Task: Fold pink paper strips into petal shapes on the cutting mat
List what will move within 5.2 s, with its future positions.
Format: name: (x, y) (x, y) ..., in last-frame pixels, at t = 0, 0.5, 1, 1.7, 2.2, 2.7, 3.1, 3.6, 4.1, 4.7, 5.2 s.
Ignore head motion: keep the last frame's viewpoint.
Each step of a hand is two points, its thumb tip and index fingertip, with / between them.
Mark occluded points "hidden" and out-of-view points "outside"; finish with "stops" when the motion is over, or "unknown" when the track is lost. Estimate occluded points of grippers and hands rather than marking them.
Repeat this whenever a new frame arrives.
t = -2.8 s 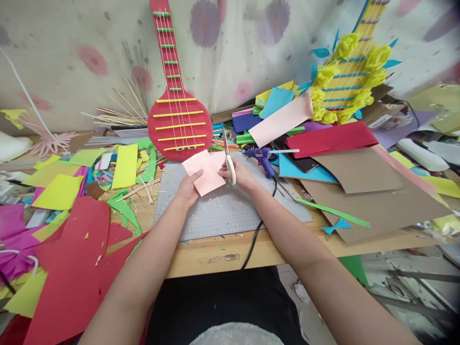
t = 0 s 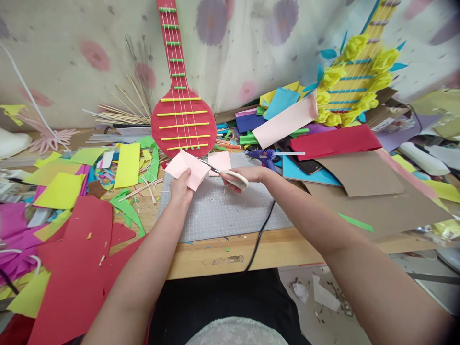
larger pink paper stack: (188, 169) (194, 172) (194, 172) (200, 174) (203, 176) (203, 176) (204, 177) (204, 176) (202, 174) (211, 197) (208, 172)
white-handled scissors: (224, 174) (219, 171) (218, 171) (223, 172) (222, 171) (223, 171) (222, 171) (222, 170) (219, 167) (221, 159) (233, 147)
left hand: (191, 169)/(186, 162) (198, 171)/(194, 167) (198, 172)/(195, 167) (203, 173)/(200, 167) (207, 175)/(204, 169) (206, 175)/(203, 170) (208, 176)/(205, 171) (207, 175)/(204, 170) (205, 174)/(201, 168) (214, 198)/(215, 193) (189, 166)/(196, 166)
right hand: (217, 181)/(226, 186) (212, 174)/(221, 182) (212, 176)/(222, 182) (215, 172)/(227, 186) (215, 170)/(227, 185) (214, 172)/(227, 185) (214, 171)/(228, 184) (214, 171)/(227, 181) (213, 168)/(225, 177) (212, 175)/(217, 172) (219, 159)/(227, 154)

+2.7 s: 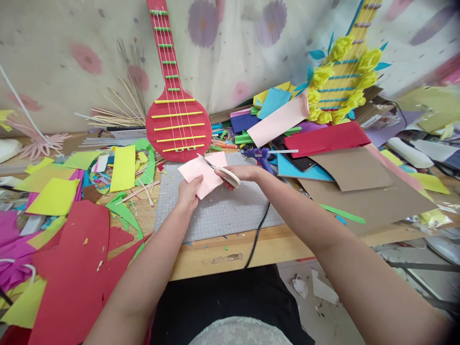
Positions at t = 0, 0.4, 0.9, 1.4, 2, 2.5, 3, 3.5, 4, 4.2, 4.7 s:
larger pink paper stack: (201, 176) (202, 177) (201, 177) (199, 175) (208, 198) (205, 172) (196, 164) (191, 168) (179, 163) stops
white-handled scissors: (219, 171) (219, 171) (219, 170) (216, 167) (217, 160) (229, 147) (231, 156) (225, 160) (226, 170) stops
left hand: (203, 176)/(200, 171) (205, 176)/(202, 171) (204, 176)/(201, 171) (202, 174)/(198, 169) (212, 198)/(213, 193) (185, 167)/(193, 167) (197, 166)/(198, 161) (197, 168)/(191, 161) (183, 165)/(177, 156) (186, 166)/(180, 156) (181, 167)/(176, 160)
right hand: (211, 172)/(224, 185) (211, 171)/(225, 183) (211, 172)/(224, 181) (210, 168)/(222, 177) (209, 175)/(214, 172) (215, 160)/(223, 154) (215, 160)/(225, 159) (209, 164)/(219, 163) (223, 170)/(225, 181) (223, 174)/(226, 186) (224, 163)/(222, 185)

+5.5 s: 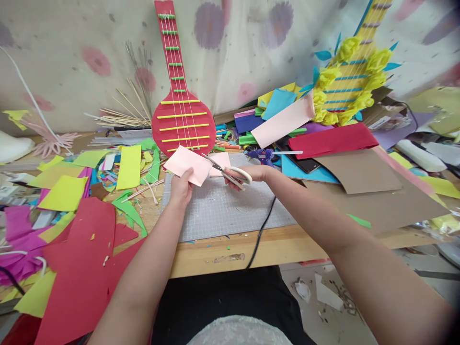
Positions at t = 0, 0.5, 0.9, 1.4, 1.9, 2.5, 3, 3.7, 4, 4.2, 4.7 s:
larger pink paper stack: (188, 165) (189, 166) (189, 166) (179, 163) (173, 161) (214, 170) (240, 154) (242, 152) (232, 159) (225, 165) (238, 152)
smaller pink paper piece: (219, 163) (219, 163) (219, 163) (219, 163) (219, 163) (221, 163) (222, 164) (224, 161) (216, 162) (208, 164) hidden
white-handled scissors: (228, 172) (230, 172) (229, 172) (228, 171) (243, 171) (256, 175) stops
left hand: (193, 168)/(188, 162) (194, 169)/(190, 164) (194, 169)/(190, 165) (184, 166)/(178, 159) (179, 164)/(174, 157) (217, 175)/(215, 169) (217, 163)/(213, 157) (220, 163)/(218, 157) unknown
right hand: (222, 170)/(227, 185) (223, 172)/(230, 186) (222, 173)/(231, 185) (221, 173)/(230, 181) (240, 175)/(246, 173) (221, 169)/(222, 166) (247, 160)/(248, 159) (247, 156)/(251, 156) (239, 161)/(240, 156) (232, 167)/(234, 162) (245, 154)/(250, 154)

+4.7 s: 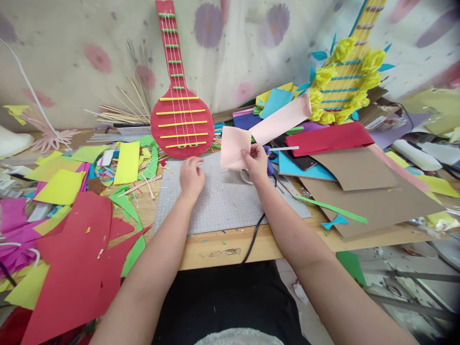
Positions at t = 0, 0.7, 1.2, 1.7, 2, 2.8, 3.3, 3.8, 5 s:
larger pink paper stack: (235, 149) (231, 151) (219, 163) (217, 165) (216, 164) (217, 164) (216, 164) (216, 164) (216, 172)
left hand: (200, 171)/(206, 163) (163, 161)/(162, 161) (212, 169)/(218, 165) (206, 165)/(215, 162) (212, 165)/(214, 163) (209, 169)/(210, 160) (209, 168)/(209, 161) (209, 163)/(211, 161) (203, 161)/(210, 162)
right hand: (242, 150)/(247, 150) (237, 154)/(243, 153) (225, 163)/(230, 162) (222, 165)/(228, 163) (222, 165)/(229, 159) (219, 165)/(222, 158) (220, 167)/(219, 160) (219, 167)/(220, 160) (222, 165)/(226, 164)

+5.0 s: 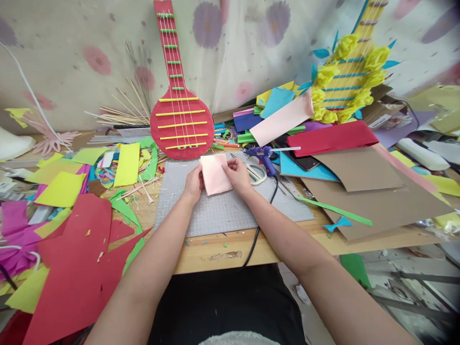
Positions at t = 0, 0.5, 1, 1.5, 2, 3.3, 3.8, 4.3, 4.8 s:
larger pink paper stack: (216, 173) (217, 172) (217, 173) (215, 172) (205, 173) (214, 170) (214, 170) (215, 170) (205, 167)
left hand: (204, 162)/(211, 163) (204, 162)/(208, 164) (202, 163)/(209, 165) (200, 162)/(204, 165) (195, 162)/(200, 164) (210, 171)/(208, 163) (210, 172)/(207, 164) (213, 171)/(209, 164) (205, 164)/(206, 165)
right hand: (222, 166)/(226, 165) (223, 165)/(227, 165) (223, 165)/(227, 165) (225, 164)/(229, 165) (213, 160)/(213, 157) (216, 172)/(217, 162) (217, 173)/(216, 162) (217, 170)/(217, 161) (241, 175)/(241, 169)

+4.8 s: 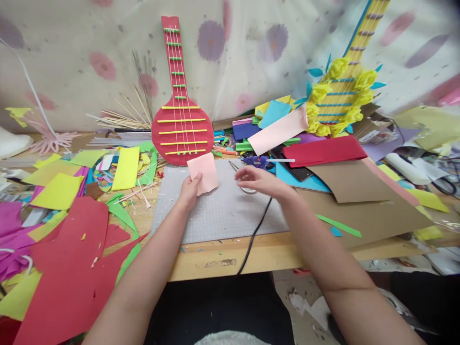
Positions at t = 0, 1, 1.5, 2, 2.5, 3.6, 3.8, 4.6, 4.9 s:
larger pink paper stack: (203, 173) (197, 172) (197, 172) (195, 172) (193, 170) stops
black smartphone: (297, 172) (288, 162) (293, 169) stops
left hand: (204, 171)/(204, 172) (197, 170)/(197, 169) (195, 170)/(197, 169) (194, 171)/(195, 168) (190, 171)/(192, 167) stops
right hand: (238, 184)/(239, 178) (280, 165)/(294, 153) (292, 169)/(300, 162) (307, 173)/(296, 161) (308, 176)/(295, 170) (316, 173)/(310, 166) (312, 172)/(307, 166) (308, 177)/(309, 167) (306, 181)/(308, 166)

